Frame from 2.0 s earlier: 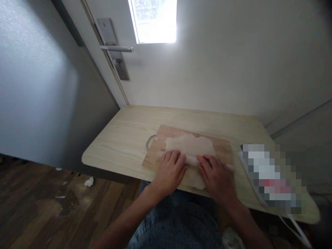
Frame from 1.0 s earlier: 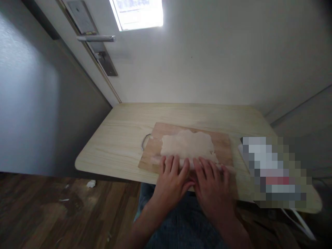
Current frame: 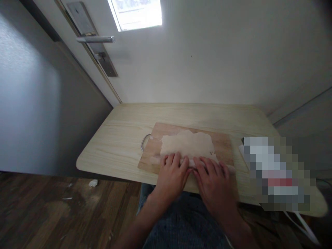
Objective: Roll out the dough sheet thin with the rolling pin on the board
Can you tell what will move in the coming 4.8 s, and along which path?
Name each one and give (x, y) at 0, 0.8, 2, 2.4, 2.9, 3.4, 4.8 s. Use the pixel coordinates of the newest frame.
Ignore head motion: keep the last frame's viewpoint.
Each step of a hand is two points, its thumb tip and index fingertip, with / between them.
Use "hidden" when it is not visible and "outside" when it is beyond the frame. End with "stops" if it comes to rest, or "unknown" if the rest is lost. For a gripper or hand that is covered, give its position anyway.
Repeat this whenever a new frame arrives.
wooden rolling pin: (192, 164) (192, 161) (192, 163) (189, 145) (191, 170) (186, 141) (189, 147)
left hand: (190, 168)/(187, 159) (192, 166)/(190, 156) (188, 163)/(187, 161) (189, 134)/(186, 133) (188, 171)/(190, 162) (184, 122)/(181, 128) (188, 139)/(184, 137)
right hand: (195, 169)/(193, 160) (195, 167)/(193, 156) (196, 165)/(193, 159) (193, 136)/(193, 134) (199, 181)/(190, 166) (187, 126)/(187, 117) (192, 139)/(192, 132)

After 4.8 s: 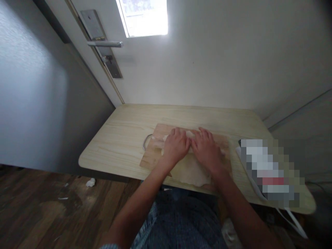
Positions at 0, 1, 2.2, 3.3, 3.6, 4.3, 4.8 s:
wooden rolling pin: (189, 147) (190, 150) (189, 171) (189, 161) (189, 147) (189, 151) (188, 166)
left hand: (189, 139)/(185, 138) (190, 143)/(188, 142) (188, 177)/(191, 167) (189, 157)/(185, 152) (189, 134)/(184, 133) (189, 148)/(188, 145) (188, 174)/(188, 163)
right hand: (192, 139)/(192, 133) (192, 144)/(190, 139) (198, 181)/(191, 168) (193, 164)/(190, 156) (192, 139)/(190, 135) (194, 150)/(189, 144) (194, 176)/(190, 163)

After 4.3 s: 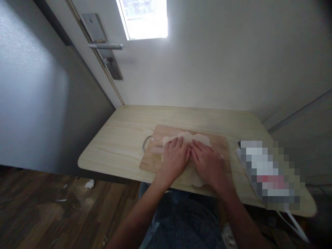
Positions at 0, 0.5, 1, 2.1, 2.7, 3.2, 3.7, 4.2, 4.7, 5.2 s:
wooden rolling pin: (189, 153) (188, 168) (188, 151) (189, 152) (189, 151) (188, 167) (189, 149) (187, 171) (190, 143) (187, 165)
left hand: (189, 150)/(187, 147) (187, 176)/(188, 164) (187, 140)/(184, 140) (189, 148)/(187, 145) (188, 151)/(185, 147) (187, 170)/(187, 161) (187, 141)/(185, 137) (187, 180)/(188, 167) (190, 129)/(186, 126) (186, 168)/(183, 153)
right hand: (193, 152)/(189, 145) (193, 177)/(190, 165) (191, 144)/(191, 140) (192, 151)/(190, 145) (192, 152)/(193, 146) (193, 171)/(191, 161) (192, 143)/(192, 135) (194, 181)/(189, 168) (194, 132)/(195, 126) (193, 172)/(190, 159)

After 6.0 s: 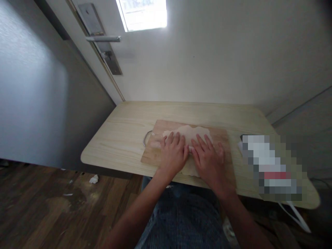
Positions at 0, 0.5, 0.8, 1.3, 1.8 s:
wooden rolling pin: (188, 148) (189, 138) stops
left hand: (187, 146)/(185, 139) (188, 126)/(185, 128) (188, 118)/(185, 122) (186, 120)/(184, 123) (187, 128)/(184, 129)
right hand: (192, 150)/(191, 141) (193, 128)/(191, 124) (193, 122)/(192, 121) (194, 123)/(194, 125) (193, 130)/(193, 131)

